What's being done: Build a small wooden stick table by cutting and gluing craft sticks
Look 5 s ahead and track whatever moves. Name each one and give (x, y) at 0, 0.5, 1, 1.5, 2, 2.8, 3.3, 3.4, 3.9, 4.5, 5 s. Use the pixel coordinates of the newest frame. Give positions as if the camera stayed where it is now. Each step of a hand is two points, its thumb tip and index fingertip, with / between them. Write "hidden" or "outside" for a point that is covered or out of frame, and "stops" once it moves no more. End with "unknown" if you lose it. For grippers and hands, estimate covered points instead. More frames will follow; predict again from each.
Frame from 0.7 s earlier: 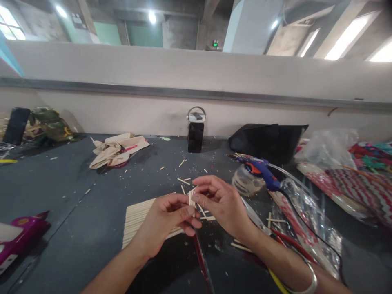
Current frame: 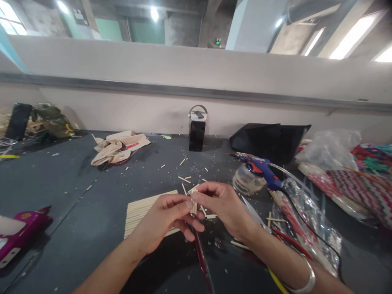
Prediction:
bunch of short wooden sticks: (194, 205) (191, 197) (184, 189) (185, 189) (194, 202) (181, 185) (181, 186) (184, 189) (193, 197) (199, 206) (190, 195)
short wooden stick piece: (183, 162) (183, 162) (183, 162) (183, 162) (183, 162) (192, 174) (199, 183) (197, 193) (201, 204) (209, 188) (192, 206)
left hand: (197, 203)/(202, 209) (198, 203)/(198, 209) (192, 195)/(193, 201) (192, 196)/(196, 200) (201, 206)/(202, 214) (185, 191)/(189, 198) (187, 192)/(190, 196) (190, 195)/(194, 199) (201, 205)/(199, 214) (202, 211)/(203, 205) (197, 200)/(201, 209)
right hand: (190, 195)/(193, 199) (190, 194)/(190, 197) (191, 206)/(185, 182) (191, 206)/(185, 193) (193, 196)/(193, 198) (175, 165)/(176, 159) (193, 173)/(189, 170) (196, 181)/(192, 178) (194, 192)/(195, 192) (208, 177)/(210, 179) (190, 194)/(191, 192)

